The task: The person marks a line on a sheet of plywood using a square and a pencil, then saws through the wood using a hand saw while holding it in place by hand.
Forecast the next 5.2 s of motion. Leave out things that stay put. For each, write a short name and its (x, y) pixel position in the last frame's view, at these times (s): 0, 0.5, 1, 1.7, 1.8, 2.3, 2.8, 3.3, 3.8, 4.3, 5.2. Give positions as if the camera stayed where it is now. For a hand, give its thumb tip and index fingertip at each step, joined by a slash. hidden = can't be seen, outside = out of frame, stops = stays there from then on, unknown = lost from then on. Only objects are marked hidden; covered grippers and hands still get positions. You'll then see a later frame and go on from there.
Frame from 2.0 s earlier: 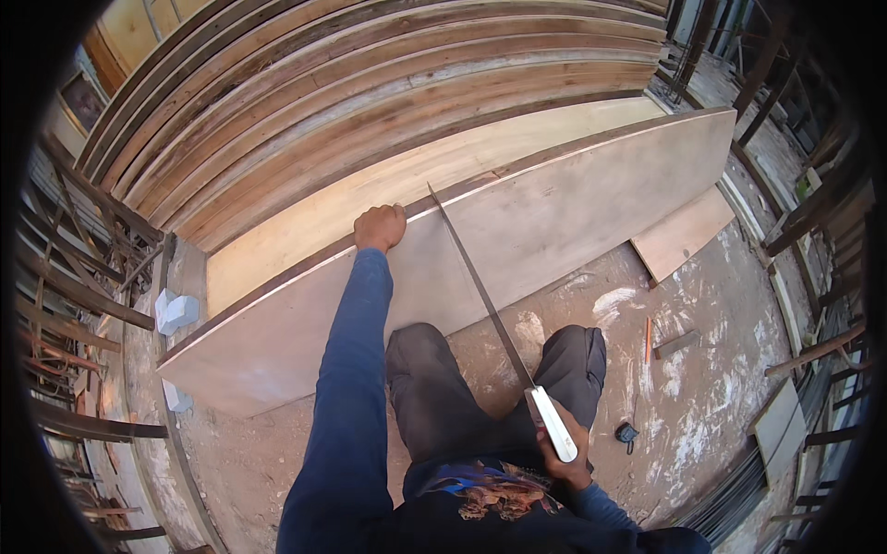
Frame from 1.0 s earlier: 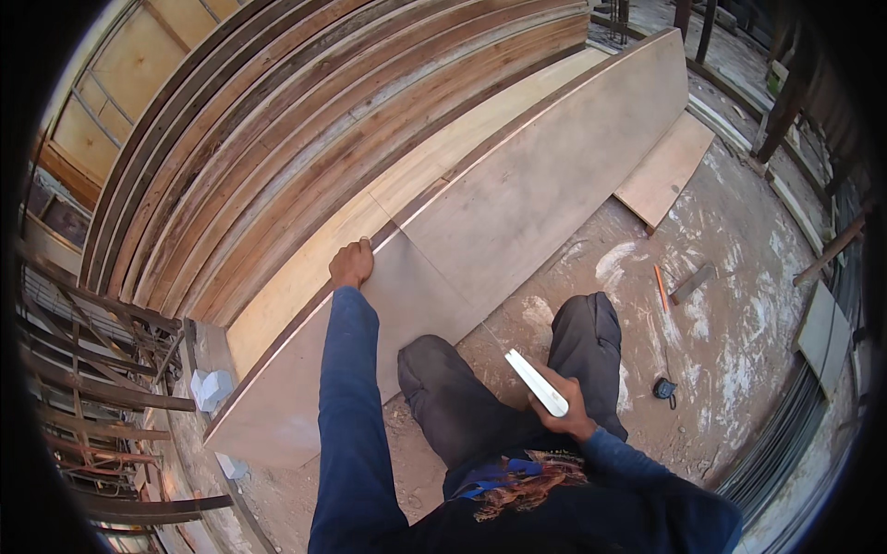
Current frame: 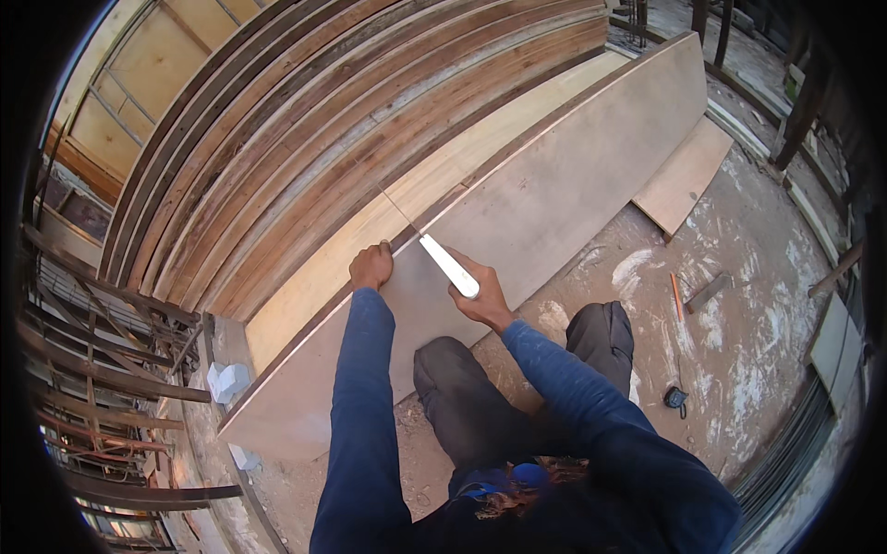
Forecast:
hand saw with white handle: (416, 230) (425, 219) (465, 289) (432, 233) (429, 223) (518, 356) (487, 320) (461, 283) (433, 242) (426, 224) (512, 340)
left hand: (389, 237)/(384, 253) (394, 238)/(389, 255) (387, 240)/(381, 256) (390, 233)/(383, 248) (393, 230)/(384, 244) (383, 248)/(381, 263) (388, 250)/(388, 268) (391, 248)/(391, 266) (399, 245)/(398, 263) (404, 239)/(402, 257) (390, 241)/(390, 258)
right hand: (464, 290)/(457, 250) (472, 292)/(465, 258) (520, 366)/(511, 325) (452, 298)/(457, 250) (445, 285)/(452, 241) (559, 424)/(558, 387) (533, 383)/(530, 346) (509, 345)/(505, 308) (485, 307)/(480, 269) (481, 291)/(475, 258) (557, 409)/(556, 371)

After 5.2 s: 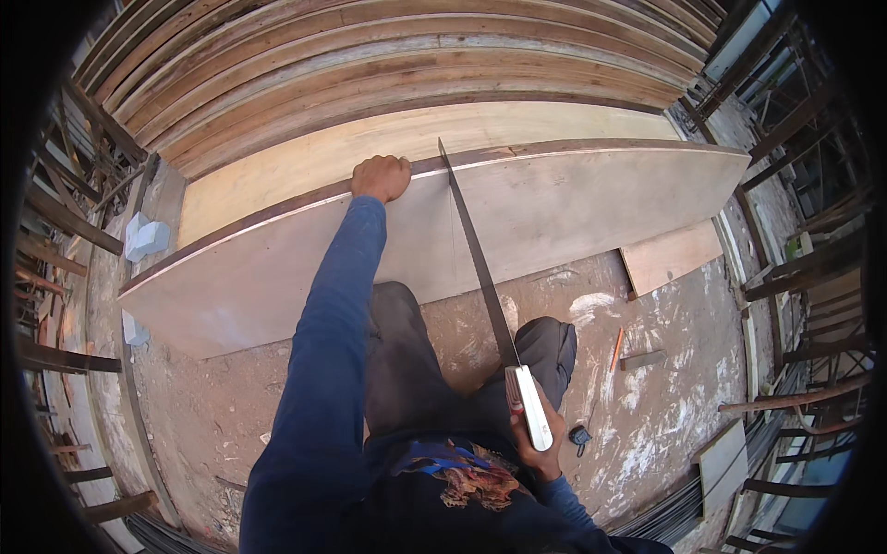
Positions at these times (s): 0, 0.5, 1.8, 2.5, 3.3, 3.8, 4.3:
hand saw with white handle: (498, 319) (497, 316) (476, 215) (458, 156) (502, 318) (483, 281) (439, 136)
right hand: (514, 405)/(527, 367) (508, 399)/(521, 363) (499, 308)/(511, 273) (481, 245)/(493, 212) (515, 403)/(530, 366) (501, 362)/(515, 325) (454, 209)/(468, 168)

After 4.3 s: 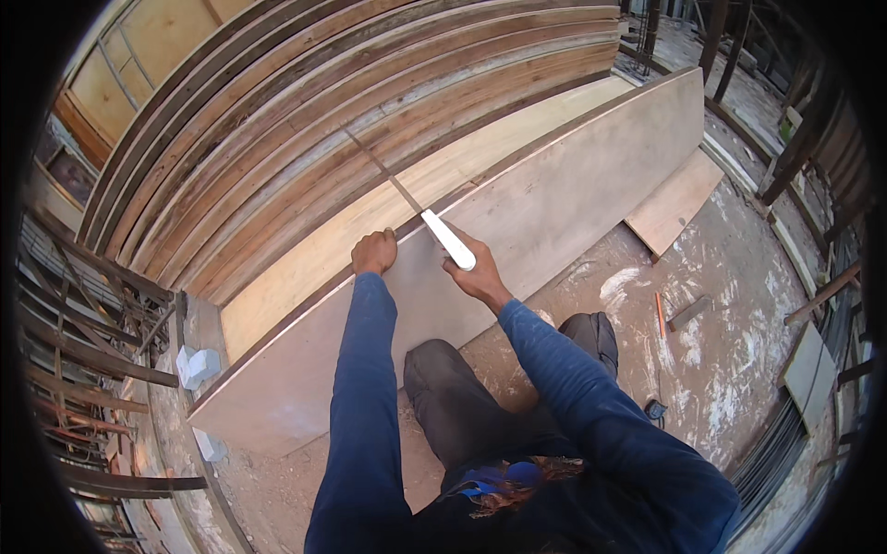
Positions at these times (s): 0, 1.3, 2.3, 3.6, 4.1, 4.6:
hand saw with white handle: (413, 204) (450, 219) (504, 338) (449, 201) (473, 256) (503, 312)
left hand: (395, 229)/(389, 242) (407, 225)/(399, 240) (390, 225)/(382, 240) (412, 219)/(403, 234) (407, 224)/(398, 239) (393, 227)/(388, 243)
right hand: (451, 260)/(448, 220) (490, 299)/(485, 259) (551, 402)/(549, 362) (482, 277)/(480, 235) (514, 326)/(508, 285) (540, 377)/(536, 340)

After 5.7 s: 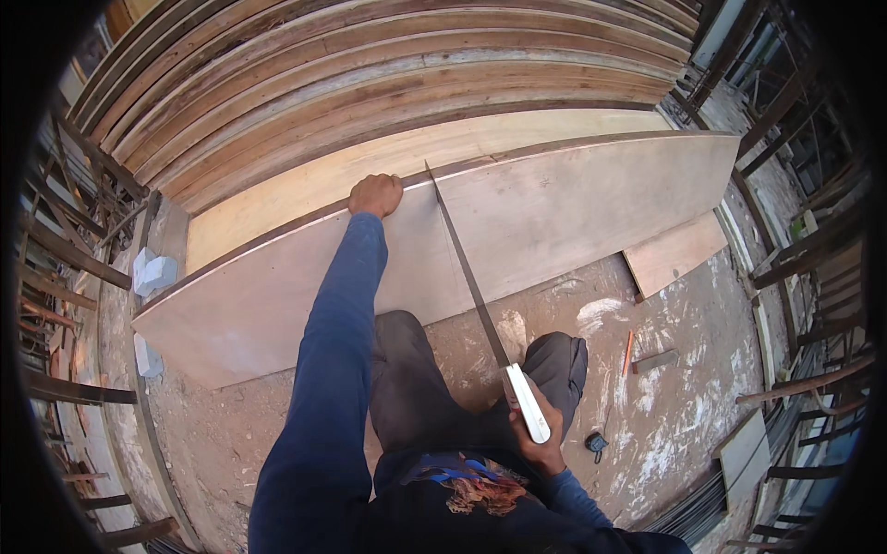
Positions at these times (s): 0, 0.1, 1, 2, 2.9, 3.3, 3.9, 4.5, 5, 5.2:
hand saw with white handle: (488, 321) (465, 227) (491, 323) (462, 238) (485, 287) (501, 338) (504, 345) (499, 338) (505, 350) (477, 210)
right hand: (514, 399)/(521, 363) (491, 316)/(500, 280) (513, 401)/(521, 367) (487, 322)/(496, 285) (511, 363)/(519, 326) (520, 419)/(532, 384) (526, 426)/(534, 389) (523, 412)/(531, 376) (523, 432)/(534, 397) (491, 297)/(500, 262)

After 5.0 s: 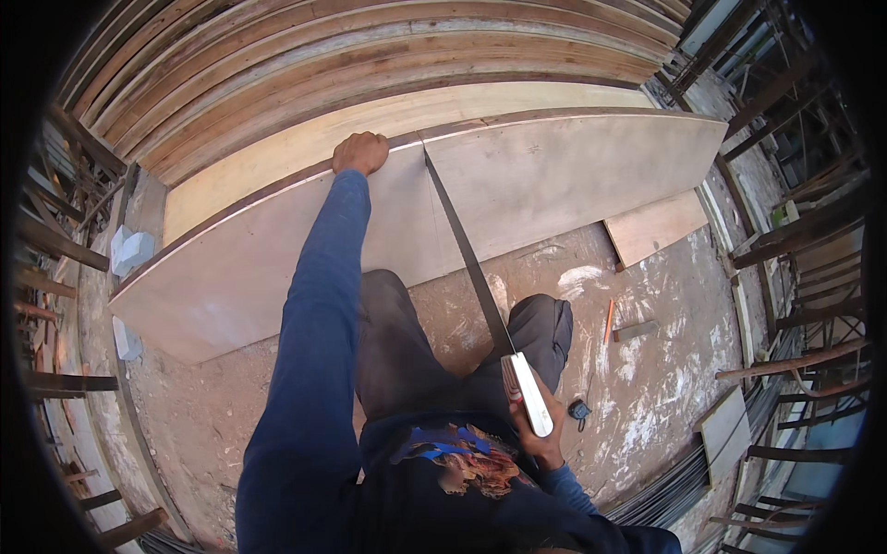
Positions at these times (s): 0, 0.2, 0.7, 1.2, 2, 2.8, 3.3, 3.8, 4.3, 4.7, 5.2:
hand saw with white handle: (489, 306) (461, 165) (454, 195) (442, 170) (471, 285) (457, 161) (455, 263) (474, 297) (476, 298) (450, 197) (436, 172)
left hand: (380, 136)/(371, 150) (397, 137)/(388, 150) (389, 133)/(377, 146) (394, 143)/(387, 151) (381, 126)/(365, 139) (404, 127)/(383, 148) (383, 126)/(364, 148) (381, 125)/(365, 147) (380, 127)/(365, 148) (392, 131)/(377, 154) (398, 128)/(386, 152)
right hand: (510, 391)/(520, 354) (474, 252)/(483, 217) (476, 290)/(484, 255) (453, 250)/(471, 213) (489, 373)/(500, 332) (467, 242)/(479, 198) (482, 343)/(490, 298) (496, 372)/(506, 331) (499, 381)/(507, 342) (465, 273)/(474, 232) (460, 247)/(469, 213)

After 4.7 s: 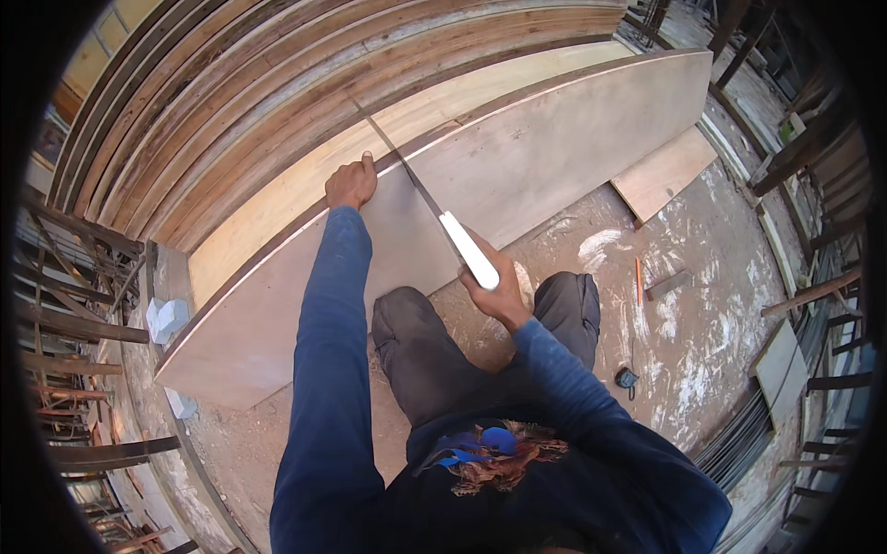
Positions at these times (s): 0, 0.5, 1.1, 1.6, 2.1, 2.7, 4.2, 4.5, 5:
hand saw with white handle: (432, 204) (413, 183) (502, 290) (458, 252) (493, 304) (484, 296) (450, 224) (454, 252) (406, 188)
left hand: (366, 153)/(361, 178) (371, 149)/(368, 173) (368, 143)/(364, 164) (363, 147)/(357, 164) (362, 147)/(353, 166) (356, 151)/(349, 161) (373, 153)/(371, 169) (360, 155)/(356, 168) (354, 157)/(351, 171)
right hand: (466, 273)/(465, 231) (456, 249)/(456, 214) (548, 378)/(551, 340) (499, 323)/(501, 283) (533, 383)/(534, 344) (521, 380)/(526, 341) (497, 304)/(497, 267) (496, 327)/(496, 294) (446, 252)/(443, 217)

